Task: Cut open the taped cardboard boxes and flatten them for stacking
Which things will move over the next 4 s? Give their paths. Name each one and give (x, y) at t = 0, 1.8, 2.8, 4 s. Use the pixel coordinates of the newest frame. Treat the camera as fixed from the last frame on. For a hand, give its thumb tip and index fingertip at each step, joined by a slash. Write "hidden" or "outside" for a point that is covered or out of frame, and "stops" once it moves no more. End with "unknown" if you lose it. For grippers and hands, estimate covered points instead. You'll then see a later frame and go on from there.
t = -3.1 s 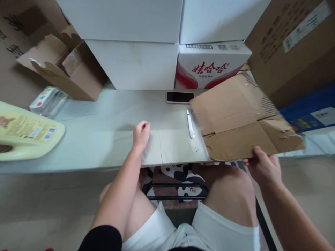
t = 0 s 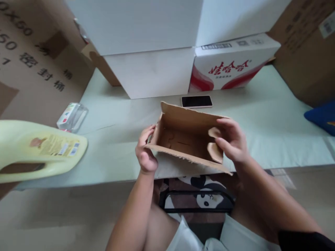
small brown cardboard box: (186, 138) (185, 118) (189, 128) (183, 130)
left hand: (139, 150)/(151, 132) (167, 122)/(177, 127) unknown

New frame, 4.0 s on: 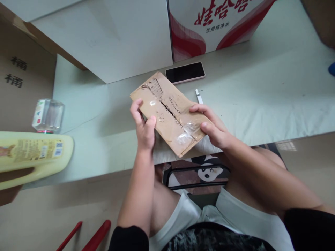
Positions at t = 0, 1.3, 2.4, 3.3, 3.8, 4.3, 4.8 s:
white utility knife: (199, 98) (202, 104) (242, 156) (221, 174) (221, 173) (225, 176) (256, 202)
left hand: (152, 119)/(143, 103) (188, 148)/(189, 144) (191, 146)/(192, 145) (192, 147)/(191, 146) (192, 146)/(192, 144) (192, 146)/(191, 145) (191, 149)/(190, 145)
right hand: (201, 126)/(189, 113) (201, 119)/(198, 113) (231, 158)/(222, 155) (210, 176)/(205, 171) (208, 172)/(203, 166) (212, 171)/(208, 168) (237, 201)/(227, 192)

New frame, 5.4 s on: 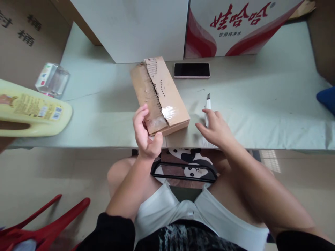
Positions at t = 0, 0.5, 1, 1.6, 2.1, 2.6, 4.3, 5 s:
small brown cardboard box: (160, 96) (140, 90) (163, 97) (174, 100) (174, 102) (173, 94) (165, 113) (156, 95)
left hand: (161, 135)/(148, 111) (129, 122)/(114, 111) (138, 119)/(138, 120) (145, 120)/(145, 118) unknown
right hand: (197, 123)/(203, 111) (197, 125)/(202, 115) (188, 130)/(188, 121) (194, 131)/(190, 122) (186, 137)/(186, 128) (201, 117)/(201, 117) (223, 109)/(218, 111) (206, 112)/(202, 112)

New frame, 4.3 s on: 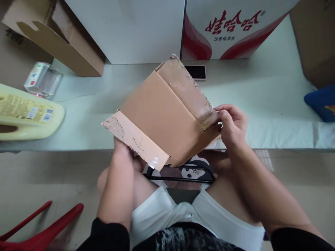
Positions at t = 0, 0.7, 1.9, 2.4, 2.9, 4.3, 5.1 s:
small brown cardboard box: (163, 115) (155, 97) outside (279, 38) stops
small brown cardboard box: (65, 42) (65, 42) (65, 42) (65, 42) (65, 42) (108, 110) (159, 101)
left hand: (123, 116)/(138, 123) (105, 116)/(121, 108) (126, 121)/(120, 133) (114, 127)/(108, 137) (69, 138)/(79, 146) (62, 128)/(58, 119) (118, 111)/(122, 109)
right hand: (219, 111)/(214, 113) (203, 113)/(199, 113) (309, 85)/(325, 95) (256, 70)/(256, 69) (196, 71)/(194, 71) (166, 103)/(176, 116) (193, 109)/(196, 98)

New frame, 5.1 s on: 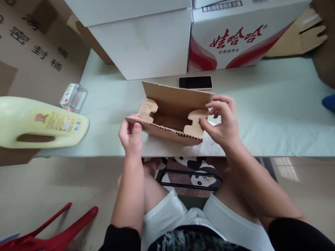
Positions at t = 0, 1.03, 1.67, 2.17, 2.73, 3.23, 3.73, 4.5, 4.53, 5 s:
small brown cardboard box: (172, 115) (175, 117) (178, 120) (167, 114) (160, 95) (178, 115) (170, 120) (178, 106) (177, 106) (175, 108)
white utility knife: (210, 124) (210, 124) (210, 124) (210, 124) (210, 124) (210, 124) (210, 124) (211, 117) (211, 118) (230, 110)
left hand: (137, 124)/(139, 120) (123, 115)/(122, 121) (148, 107)/(155, 108) (137, 104)/(139, 103) (130, 97)/(142, 101) (163, 123)/(161, 126) (157, 113)/(157, 102) (181, 122)/(182, 112) (183, 124)/(185, 115) (183, 120)/(184, 112)
right hand: (202, 118)/(205, 109) (206, 118)/(215, 101) (204, 116)/(193, 118) (204, 114)/(199, 111) (187, 135)/(185, 106) (197, 124)/(187, 114) (194, 121)/(189, 112) (208, 113)/(207, 103) (209, 112)/(206, 104) (222, 105)/(219, 92)

